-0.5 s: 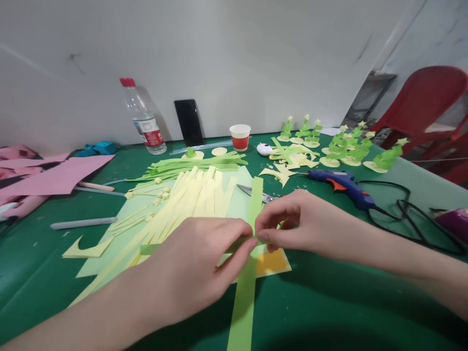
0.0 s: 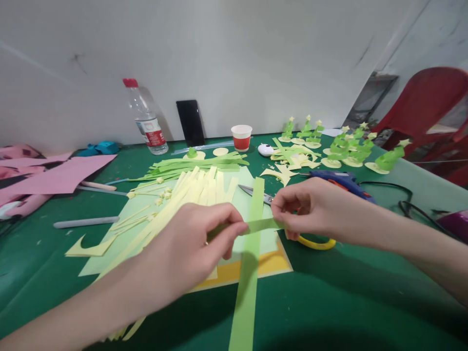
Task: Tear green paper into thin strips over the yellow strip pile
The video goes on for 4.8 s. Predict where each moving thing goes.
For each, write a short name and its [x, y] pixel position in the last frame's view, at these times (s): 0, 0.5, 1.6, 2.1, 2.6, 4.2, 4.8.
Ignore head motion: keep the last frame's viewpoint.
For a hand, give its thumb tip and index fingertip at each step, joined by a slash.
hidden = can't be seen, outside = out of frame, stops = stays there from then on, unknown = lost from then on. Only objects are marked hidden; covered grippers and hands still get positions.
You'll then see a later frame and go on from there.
green paper strip: [261, 225] [260, 200] [258, 244] [257, 229] [242, 191] [304, 180] [296, 209]
left hand: [244, 227]/[236, 248] [225, 204]/[215, 225] [256, 245]/[246, 263] [244, 228]/[236, 249] [218, 196]/[213, 211] [189, 172]/[189, 178] [250, 228]/[254, 213]
right hand: [277, 225]/[280, 232] [307, 191]/[322, 196] [265, 245]/[265, 255] [274, 231]/[279, 238] [310, 171]/[324, 177] [327, 180]/[338, 196] [296, 214]/[329, 240]

